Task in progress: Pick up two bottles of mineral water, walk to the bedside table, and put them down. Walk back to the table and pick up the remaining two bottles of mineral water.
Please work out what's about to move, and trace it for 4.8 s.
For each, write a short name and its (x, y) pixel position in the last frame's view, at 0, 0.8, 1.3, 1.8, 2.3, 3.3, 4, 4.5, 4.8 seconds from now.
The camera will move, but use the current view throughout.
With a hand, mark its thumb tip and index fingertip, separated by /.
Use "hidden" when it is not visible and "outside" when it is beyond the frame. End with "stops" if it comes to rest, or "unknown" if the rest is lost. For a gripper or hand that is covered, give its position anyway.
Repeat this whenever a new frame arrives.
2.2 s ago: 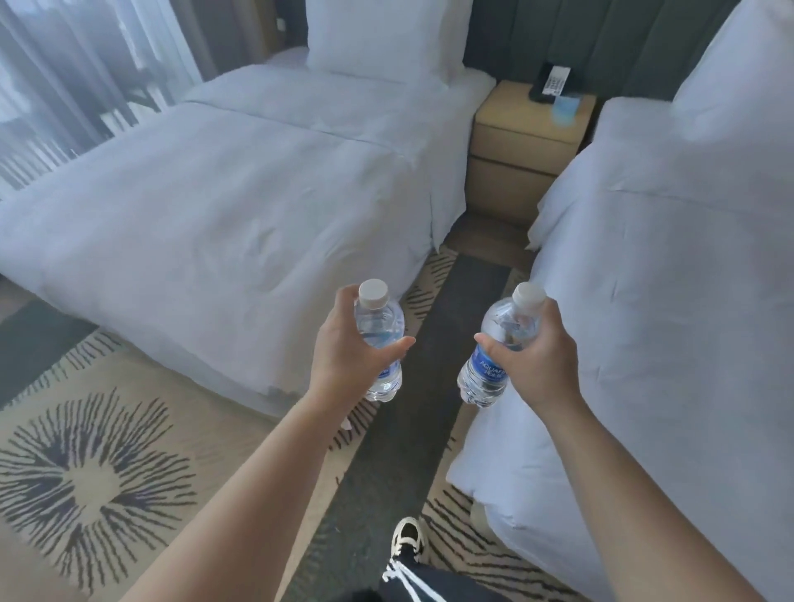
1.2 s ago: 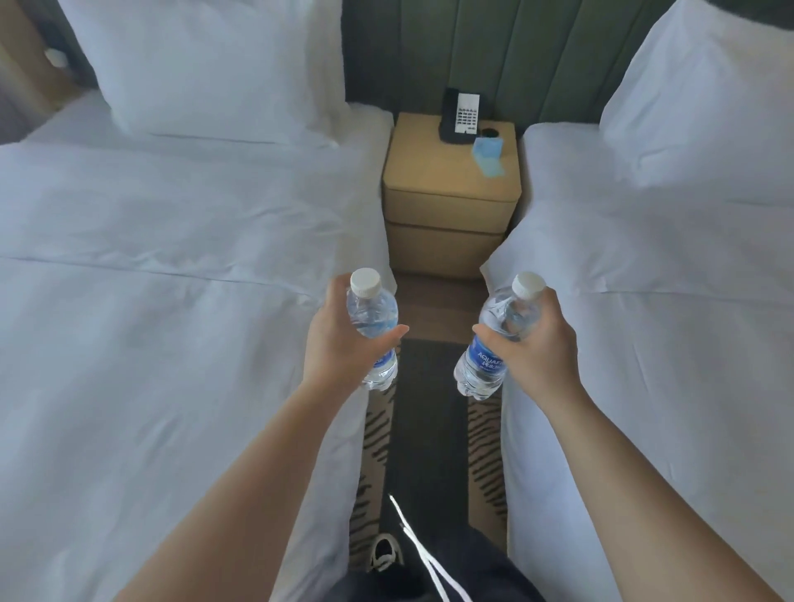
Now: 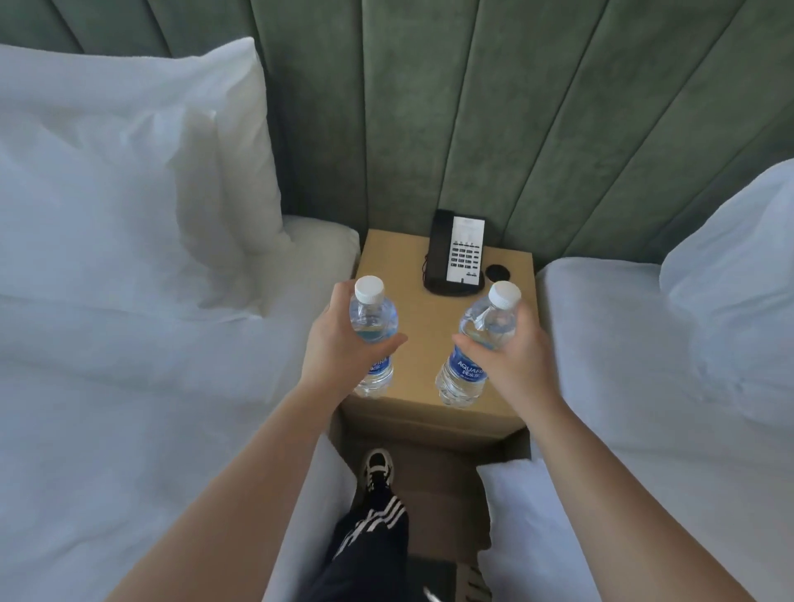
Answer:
clear water bottle with blue label: (372, 335) (379, 217) (384, 222) (382, 224) (382, 224) hidden hidden hidden hidden
clear water bottle with blue label: (478, 344) (416, 221) (413, 224) (417, 223) (417, 223) hidden hidden hidden hidden
left hand: (404, 336)/(367, 292) (393, 221)/(379, 203) (401, 229)/(383, 205) (393, 206)/(369, 189) (487, 236)/(478, 209) outside unknown
right hand: (453, 336)/(488, 301) (401, 220)/(422, 205) (399, 229)/(418, 208) (437, 210)/(454, 197) (534, 243)/(558, 232) outside unknown

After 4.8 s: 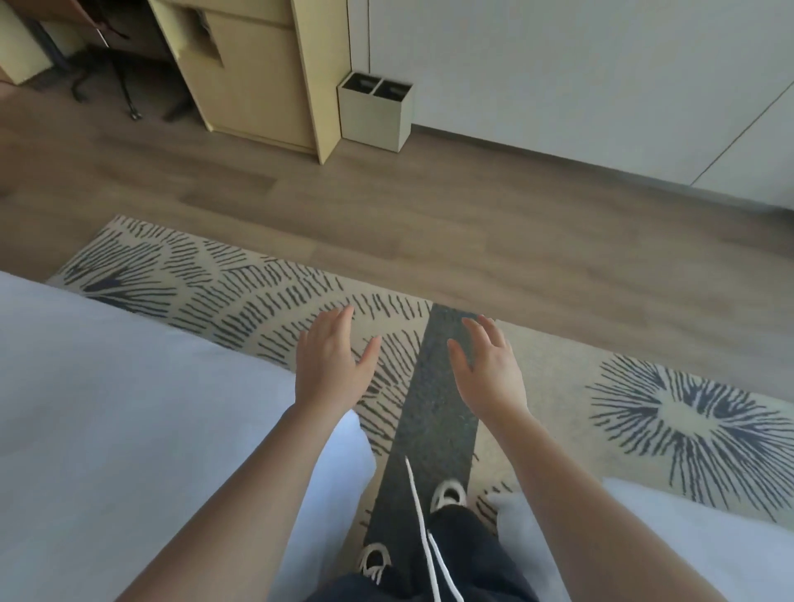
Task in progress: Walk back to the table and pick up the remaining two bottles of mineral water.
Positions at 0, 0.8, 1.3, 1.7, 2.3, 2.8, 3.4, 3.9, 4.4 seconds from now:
left hand: (374, 334)/(348, 306) (341, 120)/(312, 119) (243, 53)/(220, 53) (198, 9)/(178, 8) outside outside outside outside outside
right hand: (452, 339)/(466, 317) (384, 112)/(381, 104) (276, 47)/(277, 44) (229, 8)/(232, 7) outside outside outside outside outside

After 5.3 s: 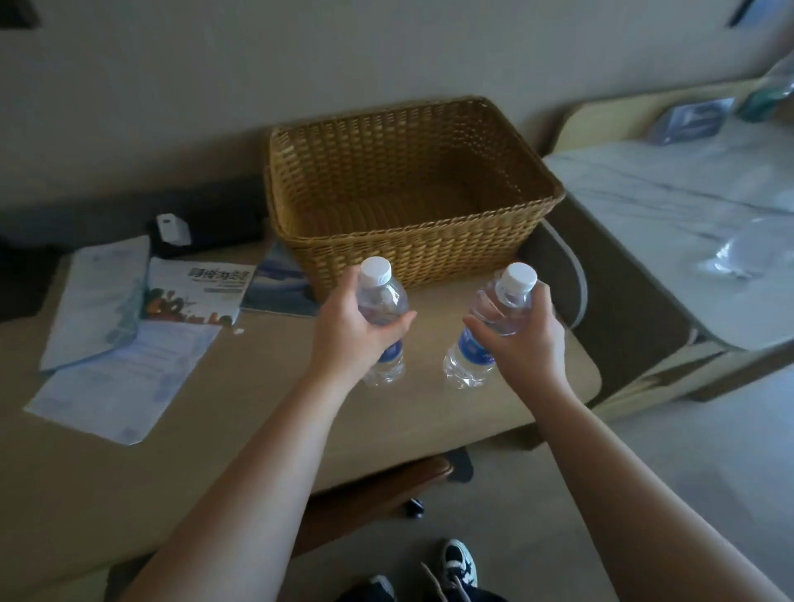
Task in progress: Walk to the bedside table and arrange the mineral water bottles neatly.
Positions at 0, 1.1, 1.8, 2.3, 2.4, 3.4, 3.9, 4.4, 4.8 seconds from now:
clear water bottle with blue label: (382, 321) outside outside outside outside outside hidden hidden hidden
clear water bottle with blue label: (489, 326) outside outside outside outside hidden hidden hidden hidden
left hand: (415, 317)/(378, 280) outside outside outside outside outside unknown
right hand: (463, 321)/(508, 286) outside outside outside outside unknown

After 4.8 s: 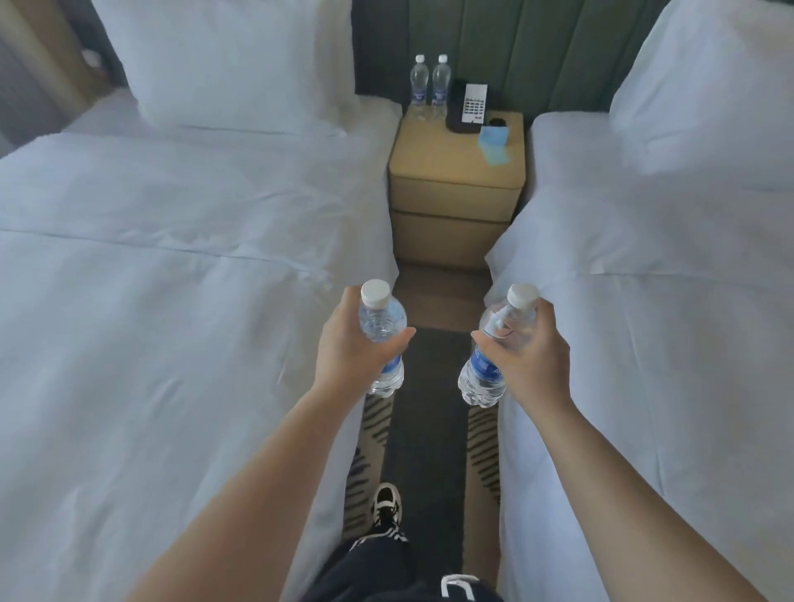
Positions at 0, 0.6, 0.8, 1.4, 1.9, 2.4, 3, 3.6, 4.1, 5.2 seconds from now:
clear water bottle with blue label: (382, 338) (428, 166) (442, 128) (431, 84) (419, 87) (420, 105) stops
clear water bottle with blue label: (498, 346) (502, 161) (508, 120) (477, 77) (449, 81) (446, 101) stops
left hand: (414, 328)/(376, 294) (448, 155)/(429, 128) (462, 116)/(443, 95) (446, 70)/(429, 58) (431, 80)/(418, 70) (432, 101)/(420, 88) (422, 56)/(406, 61) (427, 70)/(419, 66) (431, 63)/(415, 61) (429, 91)/(420, 84)
right hand: (473, 334)/(514, 300) (485, 151)/(511, 135) (493, 112)/(515, 95) (464, 70)/(483, 59) (438, 77)/(454, 69) (436, 101)/(448, 92) (445, 55)/(458, 56) (435, 71)/(443, 65) (437, 66)/(449, 59) (441, 91)/(445, 86)

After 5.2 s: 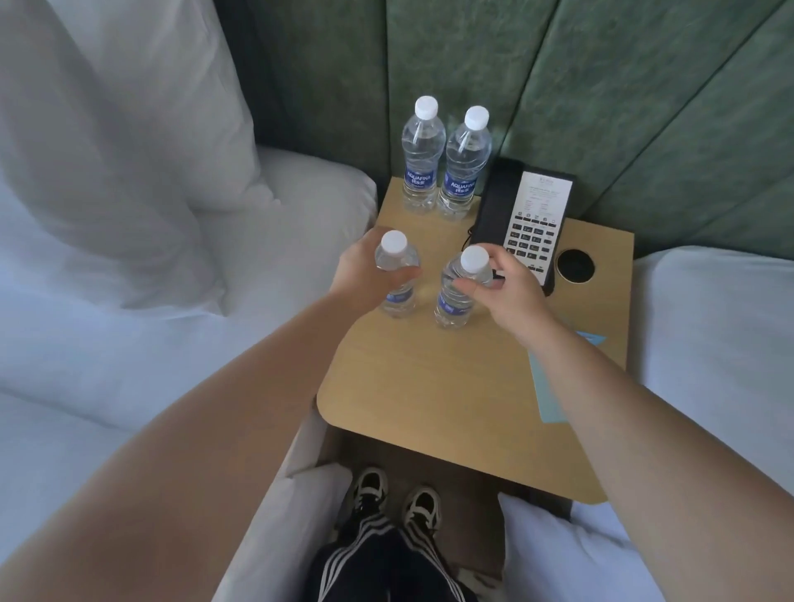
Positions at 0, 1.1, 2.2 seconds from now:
clear water bottle with blue label: (397, 272) (405, 202) (419, 187)
clear water bottle with blue label: (463, 287) (454, 211) (460, 195)
left hand: (419, 268)/(398, 238) (428, 188)/(396, 167) (433, 172)/(391, 150)
right hand: (451, 281)/(467, 251) (444, 199)/(460, 171) (453, 178)/(489, 166)

